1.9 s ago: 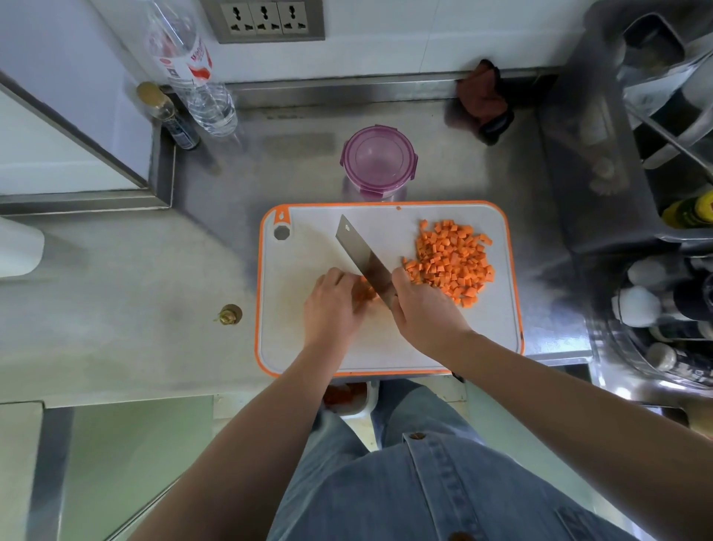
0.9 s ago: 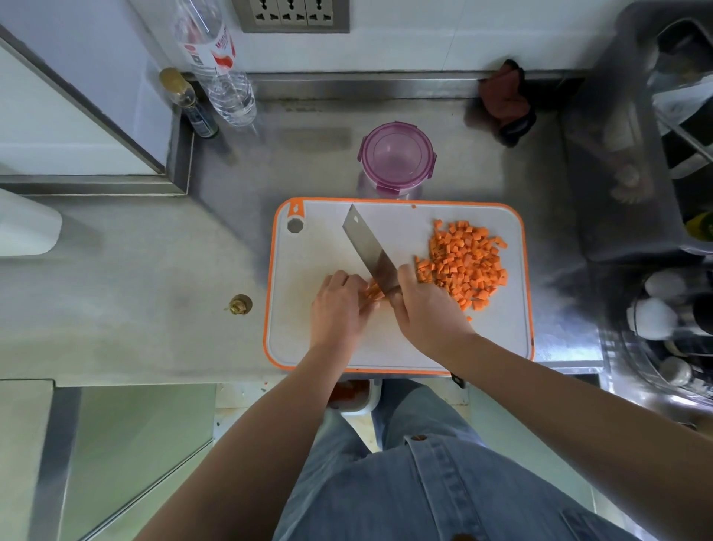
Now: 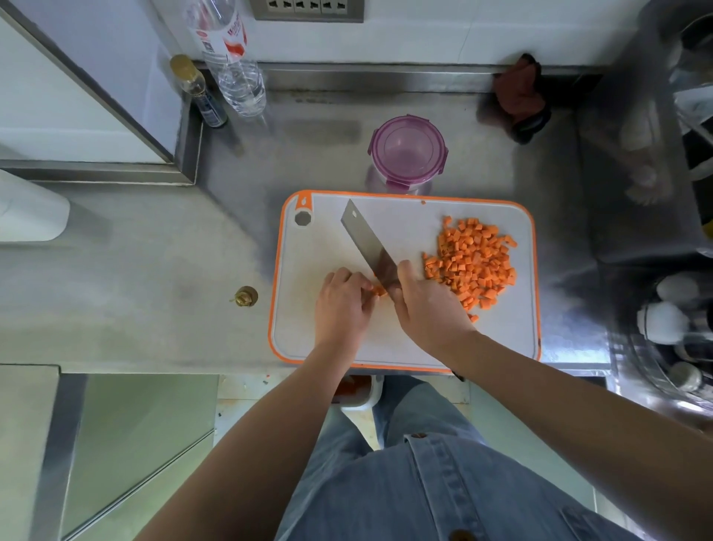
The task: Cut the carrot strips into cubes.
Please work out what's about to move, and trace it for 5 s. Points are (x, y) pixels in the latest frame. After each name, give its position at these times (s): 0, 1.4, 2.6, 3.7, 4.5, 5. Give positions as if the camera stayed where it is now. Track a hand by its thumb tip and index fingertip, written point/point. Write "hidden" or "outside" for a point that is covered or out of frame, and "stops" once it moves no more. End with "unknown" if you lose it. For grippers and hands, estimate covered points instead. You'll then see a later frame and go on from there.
cleaver with black handle: (383, 265) (377, 273) (412, 286) (390, 295) (475, 286) (514, 274)
pile of carrot cubes: (472, 263) (472, 263) (472, 263) (472, 263) (472, 263) (459, 270)
left hand: (372, 295)/(367, 290) (364, 288)/(366, 289) (412, 258)/(423, 290) (360, 262)/(374, 275) (429, 290)/(424, 258) (442, 297)/(427, 265)
right hand: (396, 288)/(397, 278) (390, 292)/(389, 277) (433, 309)/(429, 292) (423, 276)/(413, 269) (474, 313)/(488, 312) (512, 300)/(514, 309)

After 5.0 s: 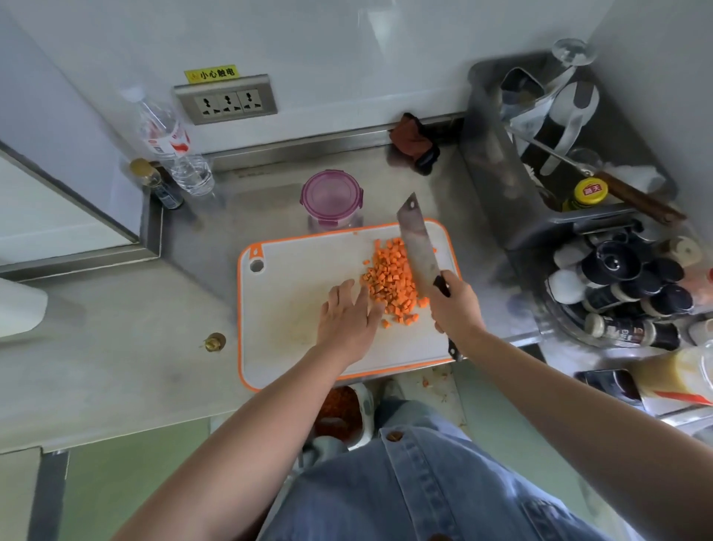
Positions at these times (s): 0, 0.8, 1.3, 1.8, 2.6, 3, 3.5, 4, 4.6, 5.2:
cleaver with black handle: (427, 268) (406, 285) (399, 254) (408, 277) (376, 314) (423, 299) (381, 302) (379, 305) (371, 273) (415, 302)
pile of carrot cubes: (393, 279) (382, 293) (385, 290) (384, 298) (353, 306) (360, 307) (355, 306) (354, 306) (357, 313) (357, 313)
left hand: (378, 300)/(364, 280) (365, 305)/(341, 278) (352, 307)/(331, 281) (346, 311)/(326, 285) (334, 340)/(319, 306) (336, 338)/(320, 306) (327, 346)/(312, 311) (324, 345)/(311, 312) (320, 337)/(303, 309) (327, 365)/(312, 334)
right hand: (432, 289)/(433, 295) (427, 314)/(417, 291) (426, 266)/(412, 253) (432, 286)/(417, 273) (382, 348)/(381, 323) (428, 330)/(430, 306) (390, 345)/(391, 318) (388, 339)/(388, 312) (401, 280)/(382, 268) (432, 329)/(424, 314)

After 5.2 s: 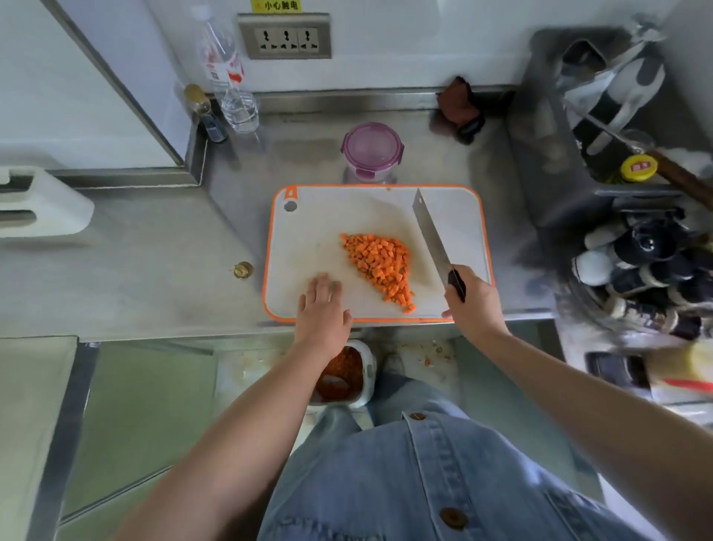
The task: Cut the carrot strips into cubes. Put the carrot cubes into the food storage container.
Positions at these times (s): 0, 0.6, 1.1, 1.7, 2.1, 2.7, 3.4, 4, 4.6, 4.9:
cleaver with black handle: (441, 258) (410, 284) (424, 257) (417, 241) (343, 245) (198, 276) (188, 263) (168, 274) stops
white cutting board with orange rim: (379, 253) (379, 253) (379, 253) (379, 253) (379, 253) (379, 253) (379, 253) (378, 250) (346, 264) (326, 263)
left hand: (347, 306)/(336, 276) (333, 313)/(334, 288) (328, 301)/(334, 281) (333, 291)/(335, 287) (340, 246)/(349, 253) (188, 285)/(187, 285) (214, 281)/(186, 259) (340, 293)/(318, 250) (306, 311)/(283, 270) (285, 310)/(265, 267)
right hand: (453, 285)/(447, 271) (384, 304)/(395, 296) (421, 283)/(424, 265) (425, 268)/(423, 250) (368, 288)/(350, 256) (306, 298)/(310, 269) (314, 289)/(306, 268) (408, 269)/(425, 232) (378, 276)/(390, 245) (361, 274)/(371, 243)

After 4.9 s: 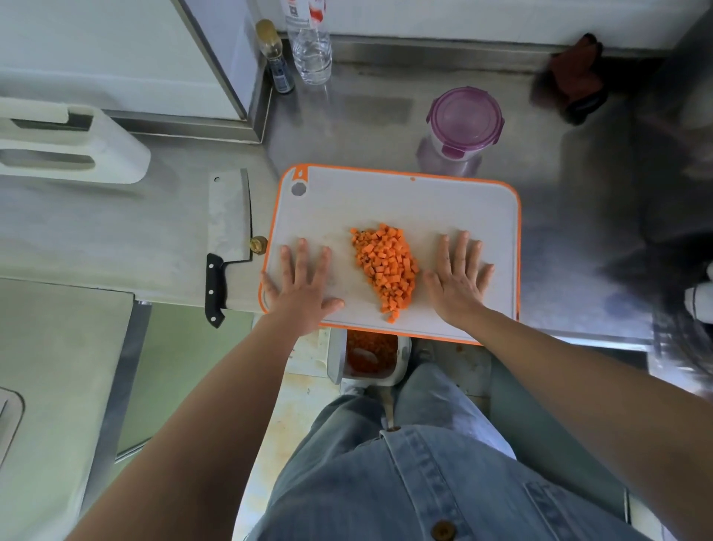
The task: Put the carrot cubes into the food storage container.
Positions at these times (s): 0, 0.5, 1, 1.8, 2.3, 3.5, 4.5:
clear round food container: (460, 138) (460, 138) (460, 138) (440, 157) (355, 237) (367, 298) (370, 306)
purple container lid: (465, 118) (465, 118) (465, 118) (443, 135) (354, 222) (369, 291) (374, 302)
left hand: (342, 297)/(325, 248) (329, 298)/(310, 243) (343, 240)/(331, 221) (328, 230)/(320, 225) (342, 226)/(343, 229) (366, 284)/(363, 278) (373, 285)/(370, 272)
right hand: (429, 270)/(445, 236) (418, 266)/(428, 230) (452, 155)/(452, 166) (448, 166)/(445, 176) (371, 247)/(376, 263) (385, 230)/(397, 262) (399, 249)/(401, 274)

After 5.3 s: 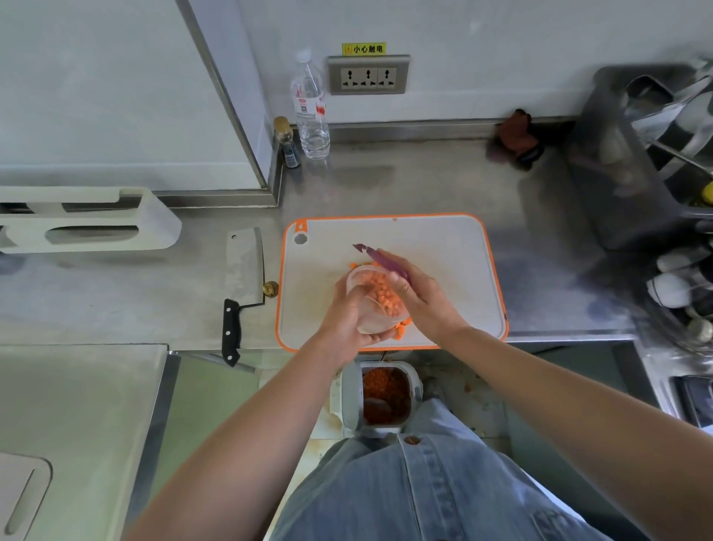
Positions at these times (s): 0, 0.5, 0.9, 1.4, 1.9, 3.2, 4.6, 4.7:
clear round food container: (375, 300) (391, 268) (416, 248) (402, 281) (385, 378) (397, 381) (391, 381) (390, 381)
purple container lid: (383, 262) (493, 253) (512, 235) stops
left hand: (373, 278)/(371, 276) (374, 255)/(377, 259) (397, 238)/(398, 243) (389, 262)/(385, 264) (355, 360)/(365, 362) (374, 385)/(378, 381) (365, 377)/(367, 373) (364, 377)/(367, 372)
right hand: (387, 272)/(375, 253) (522, 260)/(518, 257) (527, 257)/(531, 255) (429, 274)/(423, 262) (413, 327)/(407, 335) (413, 333)/(396, 312) (401, 353)/(376, 346) (399, 350)/(373, 345)

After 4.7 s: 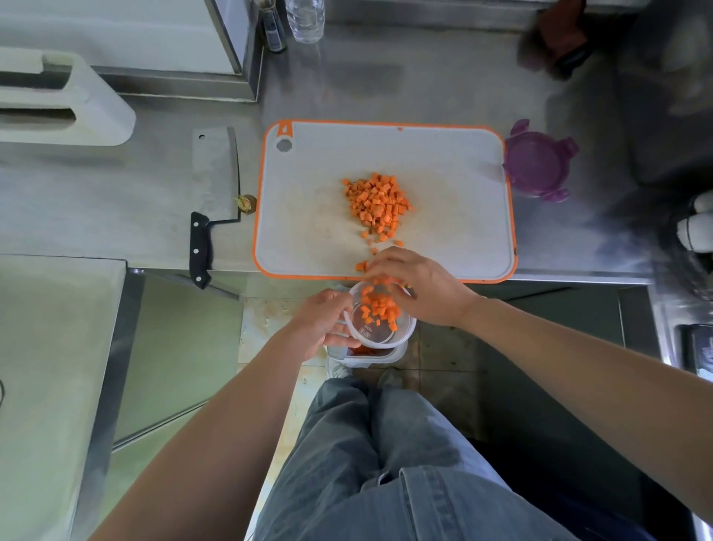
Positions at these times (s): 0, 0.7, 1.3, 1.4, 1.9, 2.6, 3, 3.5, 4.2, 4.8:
pile of carrot cubes: (378, 205) (365, 206) (361, 226) (362, 223) (371, 229) (367, 230) (362, 229) (366, 230) (361, 215) (356, 213)
right hand: (393, 281)/(365, 274) (366, 205)/(351, 180) (374, 235)/(354, 223) (380, 224)/(360, 200) (403, 249)/(392, 217) (404, 260)/(388, 251) (387, 262)/(370, 240) (416, 247)/(401, 223) (351, 264)/(327, 242) (380, 253)/(359, 238)

